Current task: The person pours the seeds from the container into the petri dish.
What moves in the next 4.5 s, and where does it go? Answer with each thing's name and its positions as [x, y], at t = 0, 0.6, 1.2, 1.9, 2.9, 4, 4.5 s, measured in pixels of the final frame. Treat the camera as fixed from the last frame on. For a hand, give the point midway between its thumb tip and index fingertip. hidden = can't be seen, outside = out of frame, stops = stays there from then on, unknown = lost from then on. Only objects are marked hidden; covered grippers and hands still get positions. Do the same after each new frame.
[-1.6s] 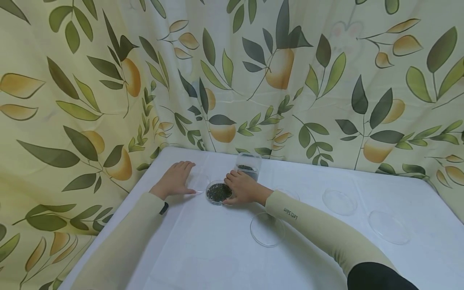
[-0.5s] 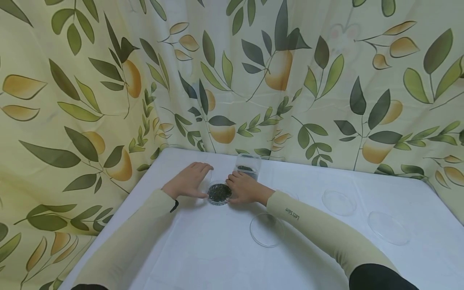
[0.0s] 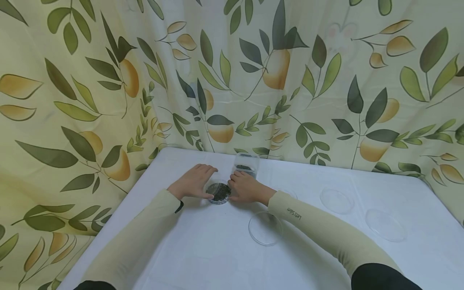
left hand: [224, 183] [229, 186] [233, 188] [233, 190] [233, 191] [240, 169] [245, 164]
right hand: [238, 192] [239, 188] [241, 189] [244, 189] [263, 184] [297, 193] [300, 199]

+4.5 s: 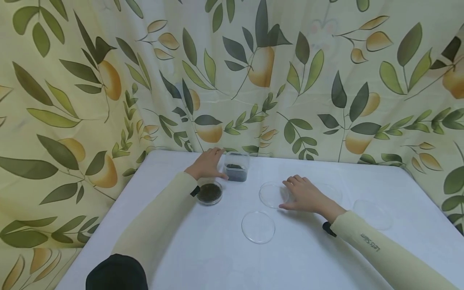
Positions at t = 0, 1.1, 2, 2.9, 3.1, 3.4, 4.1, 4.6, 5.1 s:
clear square seed container: [236, 167] [236, 167] [237, 167] [242, 166] [244, 165] [246, 165] [247, 166] [249, 167] [254, 168]
left hand: [235, 163] [241, 163] [242, 165] [247, 163] [249, 164] [251, 164] [252, 165] [254, 166] [259, 166]

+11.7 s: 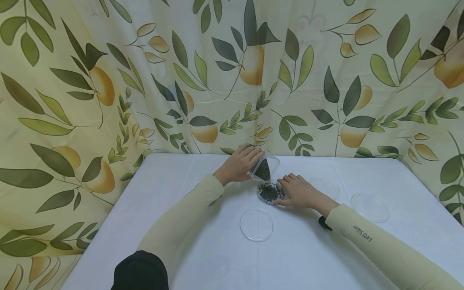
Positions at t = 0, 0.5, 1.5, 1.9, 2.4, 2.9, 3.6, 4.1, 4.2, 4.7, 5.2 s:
clear square seed container: [263, 167] [261, 165] [266, 168] [265, 169] [260, 169] [254, 167] [247, 165] [242, 164] [242, 164] [239, 165] [236, 166]
left hand: [266, 164] [264, 163] [269, 166] [268, 166] [264, 166] [257, 165] [251, 164] [246, 163] [245, 163] [242, 162] [238, 166]

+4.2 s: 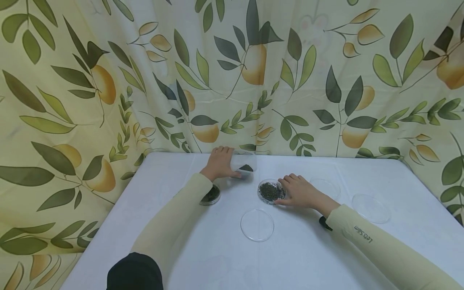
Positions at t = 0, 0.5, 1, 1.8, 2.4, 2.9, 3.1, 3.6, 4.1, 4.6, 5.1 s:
clear petri dish lid: [257, 226] [257, 226] [257, 226] [257, 226] [257, 226] [257, 226] [257, 226] [258, 225] [258, 225] [251, 216] [243, 202]
left hand: [246, 162] [243, 162] [239, 165] [238, 163] [252, 176] [262, 211] [262, 219] [261, 222] [261, 222] [255, 214] [248, 199]

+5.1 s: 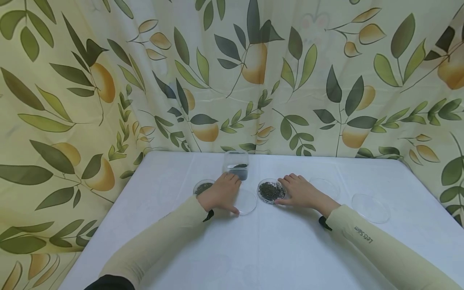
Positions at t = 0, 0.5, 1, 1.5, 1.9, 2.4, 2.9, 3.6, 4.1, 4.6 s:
clear petri dish lid: [243, 201] [243, 194] [243, 193] [254, 188] [263, 190] [267, 192] stops
left hand: [247, 198] [249, 191] [254, 188] [266, 186] [273, 187] [278, 188] [280, 190] [282, 192] stops
right hand: [285, 191] [286, 192] [287, 193] [287, 193] [286, 193] [287, 191] [288, 192] [293, 188] [300, 185] [313, 184]

